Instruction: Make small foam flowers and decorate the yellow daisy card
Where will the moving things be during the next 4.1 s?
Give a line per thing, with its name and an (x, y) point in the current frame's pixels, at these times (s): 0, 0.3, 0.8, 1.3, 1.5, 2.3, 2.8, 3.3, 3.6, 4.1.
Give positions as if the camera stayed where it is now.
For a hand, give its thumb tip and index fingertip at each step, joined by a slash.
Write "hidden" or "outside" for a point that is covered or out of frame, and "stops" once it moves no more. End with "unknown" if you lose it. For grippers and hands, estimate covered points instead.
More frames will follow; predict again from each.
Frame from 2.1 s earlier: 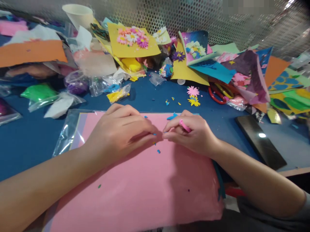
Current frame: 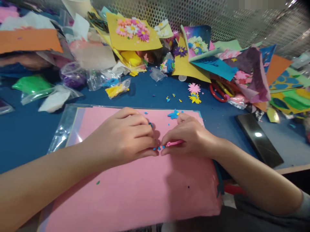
pink plastic sculpting tool: (175, 143) (170, 144) (175, 145) (182, 140) (208, 130) (187, 128) (185, 137) (183, 142) (185, 151) (188, 140)
left hand: (159, 148)/(156, 143) (161, 151)/(154, 143) (160, 144)/(155, 145) (161, 148)/(156, 141) (162, 148)/(158, 140) (157, 141)/(157, 140) (159, 147)/(157, 146) stops
right hand: (158, 151)/(164, 146) (156, 152)/(161, 146) (165, 141)/(162, 146) (166, 140)/(166, 142) (194, 126)/(174, 139) (168, 143)/(167, 148) (169, 147)/(167, 149) (166, 148)/(165, 150) (166, 149)/(165, 153) (171, 149)/(169, 152)

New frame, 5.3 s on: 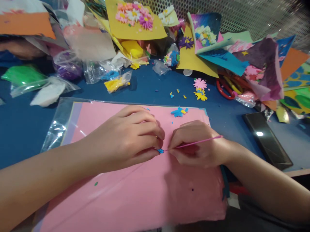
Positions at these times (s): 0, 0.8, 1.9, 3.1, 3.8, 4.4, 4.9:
pink plastic sculpting tool: (194, 143) (192, 147) (195, 145) (193, 145) (195, 148) (193, 150) (199, 150)

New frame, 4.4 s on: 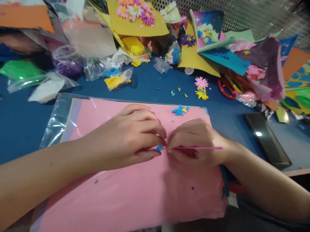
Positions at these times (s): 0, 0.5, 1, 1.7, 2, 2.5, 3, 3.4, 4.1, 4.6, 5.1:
pink plastic sculpting tool: (194, 148) (200, 149) (197, 147) (194, 151) (196, 147) (196, 143) (205, 129) (201, 128) (175, 138) (179, 125) (184, 122)
left hand: (161, 147)/(162, 146) (160, 145)/(165, 146) (161, 146)/(162, 145) (160, 145)/(164, 146) (160, 144)/(163, 145) (160, 145)/(162, 145) (159, 143)/(163, 142) (161, 142)/(161, 144) (159, 133)/(158, 132) (162, 131)/(163, 127) (160, 127)/(155, 127)
right hand: (172, 147)/(171, 153) (176, 148)/(174, 152) (171, 147)/(170, 150) (170, 147)/(169, 151) (172, 147)/(171, 151) (174, 146)/(172, 150) (180, 139)/(184, 143) (178, 138)/(180, 142) (169, 132)/(166, 134) (163, 128)/(163, 133) (174, 123)/(170, 124)

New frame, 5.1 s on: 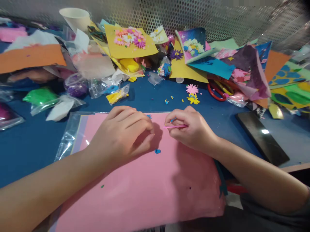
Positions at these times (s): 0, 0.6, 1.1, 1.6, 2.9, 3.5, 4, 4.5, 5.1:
pink plastic sculpting tool: (177, 127) (172, 141) (177, 133) (175, 140) (167, 159) (166, 161) (165, 160) (195, 133) (177, 137)
left hand: (155, 133)/(151, 134) (157, 135)/(151, 135) (157, 134)/(153, 133) (157, 136)/(154, 134) (153, 147)/(152, 151) (153, 146)/(152, 149) (152, 145)/(151, 150) (155, 150)/(157, 148) (153, 148)/(154, 150)
right hand: (168, 129)/(165, 130) (162, 135)/(158, 139) (166, 129)/(159, 132) (168, 132)/(158, 136) (163, 149)/(161, 151) (162, 150)/(161, 151) (162, 150)/(159, 149) (175, 131)/(163, 143) (159, 148)/(162, 152)

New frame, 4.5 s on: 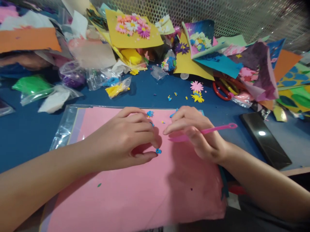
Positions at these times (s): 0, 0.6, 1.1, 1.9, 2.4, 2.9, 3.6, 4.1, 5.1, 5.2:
pink plastic sculpting tool: (203, 132) (181, 135) (180, 135) (181, 134) (188, 147) (178, 157) (176, 166) (219, 143) (191, 149) (191, 150)
right hand: (181, 129)/(166, 141) (161, 147)/(164, 151) (162, 144)/(164, 150) (162, 143)/(166, 149) (173, 139)/(170, 146) (164, 145)/(163, 148) (164, 150)/(164, 153) (193, 134)/(173, 149) (165, 148)/(171, 162) (164, 149)/(170, 162)

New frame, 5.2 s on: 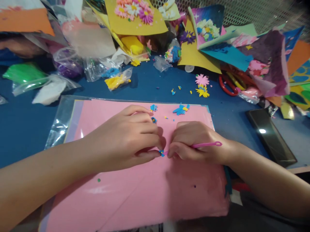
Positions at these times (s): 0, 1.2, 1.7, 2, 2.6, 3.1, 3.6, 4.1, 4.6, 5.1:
pink plastic sculpting tool: (197, 146) (182, 153) (179, 154) (180, 152) (180, 153) (180, 152) (180, 151) (181, 151) stops
right hand: (168, 145)/(173, 158) (172, 148)/(168, 148) (169, 151)/(167, 149) (169, 152)/(169, 149) (172, 150)/(166, 148) (171, 149)/(168, 148) (171, 149)/(168, 147) (174, 147)/(168, 148) (177, 143)/(171, 150) (176, 146)/(169, 149)

